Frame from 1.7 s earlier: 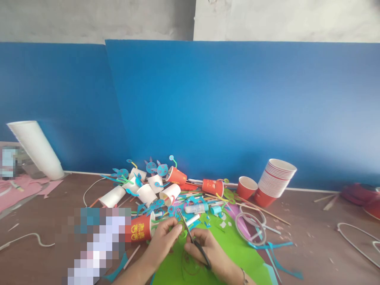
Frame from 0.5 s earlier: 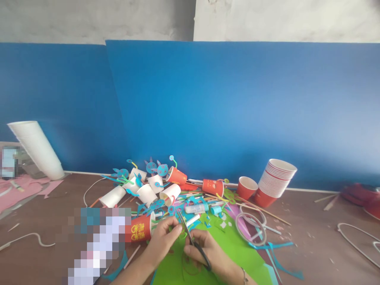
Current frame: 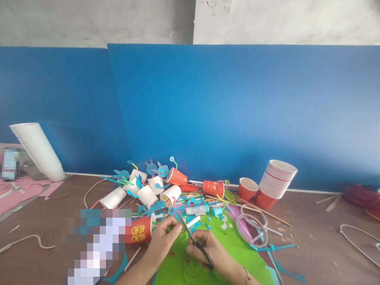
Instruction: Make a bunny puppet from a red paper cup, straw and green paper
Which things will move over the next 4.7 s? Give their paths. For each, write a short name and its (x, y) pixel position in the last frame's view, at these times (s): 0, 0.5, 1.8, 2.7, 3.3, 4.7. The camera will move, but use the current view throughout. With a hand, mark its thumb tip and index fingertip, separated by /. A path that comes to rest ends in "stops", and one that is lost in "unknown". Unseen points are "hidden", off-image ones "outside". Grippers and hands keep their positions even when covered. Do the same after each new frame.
right hand: (183, 251)/(191, 250) (180, 249)/(183, 249) (179, 250)/(182, 248) (180, 247)/(182, 251) (180, 248)/(187, 251) (179, 252)/(187, 252)

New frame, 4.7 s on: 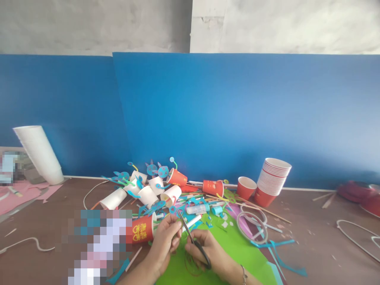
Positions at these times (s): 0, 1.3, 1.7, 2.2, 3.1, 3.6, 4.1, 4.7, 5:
black-handled scissors: (194, 241) (196, 233) (199, 228) (203, 222) (204, 220) (227, 273) outside outside (213, 280)
large green paper sheet: (227, 250) (227, 250) (227, 250) (227, 250) (227, 250) (220, 267) (229, 274) stops
left hand: (183, 222)/(178, 226) (181, 219)/(181, 225) (182, 220)/(180, 227) (186, 229)/(183, 233) (196, 263)/(202, 252) outside/(195, 267) (197, 271)/(193, 274) stops
right hand: (181, 249)/(189, 249) (185, 236)/(188, 241) (189, 229)/(192, 234) (193, 222)/(196, 229) (196, 221)/(199, 229) (222, 274)/outside outside (201, 276)/outside (204, 272)/outside

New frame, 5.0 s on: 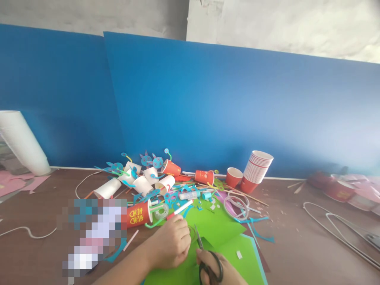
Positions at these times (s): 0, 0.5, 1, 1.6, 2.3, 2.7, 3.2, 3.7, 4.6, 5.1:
black-handled scissors: (202, 252) (205, 250) (204, 240) (207, 231) (207, 224) (206, 220) (203, 218) (199, 217) (201, 217) (199, 195)
round green paper bunny face: (189, 236) (189, 234) (189, 232) (188, 231) (187, 234) (187, 235) (187, 236) (186, 238) (187, 234) (185, 207)
large green paper sheet: (217, 243) (216, 240) (213, 228) (208, 251) (211, 247) (210, 243) (210, 243) (211, 242) (211, 242) (217, 226)
left hand: (189, 244)/(186, 248) (191, 245)/(188, 245) (188, 245)/(188, 247) (187, 248)/(191, 242) (189, 249)/(191, 248) (191, 248)/(191, 250) (190, 250)/(190, 253) (188, 249)/(187, 255) (187, 245)/(189, 241) (179, 219)/(180, 206)
right hand: (195, 246)/(195, 269) (197, 245)/(197, 265) (198, 236)/(198, 252) (204, 234)/(207, 246) (206, 230)/(211, 238) (208, 229)/(209, 233) (208, 227)/(209, 232) (203, 228)/(203, 231) (205, 224)/(204, 228) (189, 202)/(192, 196)

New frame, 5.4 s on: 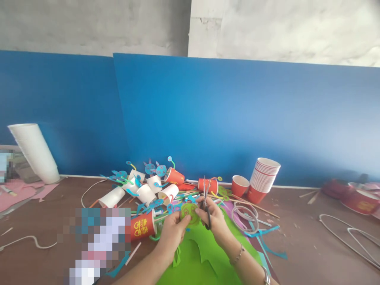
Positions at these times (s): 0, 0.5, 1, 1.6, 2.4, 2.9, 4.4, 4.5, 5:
black-handled scissors: (207, 208) (193, 219) stops
round green paper bunny face: (189, 214) (178, 203) (180, 204) (181, 207) stops
left hand: (192, 214)/(190, 222) (182, 206)/(181, 213) (183, 207)/(182, 212) (185, 209)/(183, 216) (186, 211)/(184, 218) (187, 212)/(186, 214) (185, 211)/(180, 224) stops
right hand: (193, 212)/(197, 205) (184, 223)/(186, 222) (182, 227)/(185, 230) (182, 226)/(185, 227) (183, 225)/(187, 228) stops

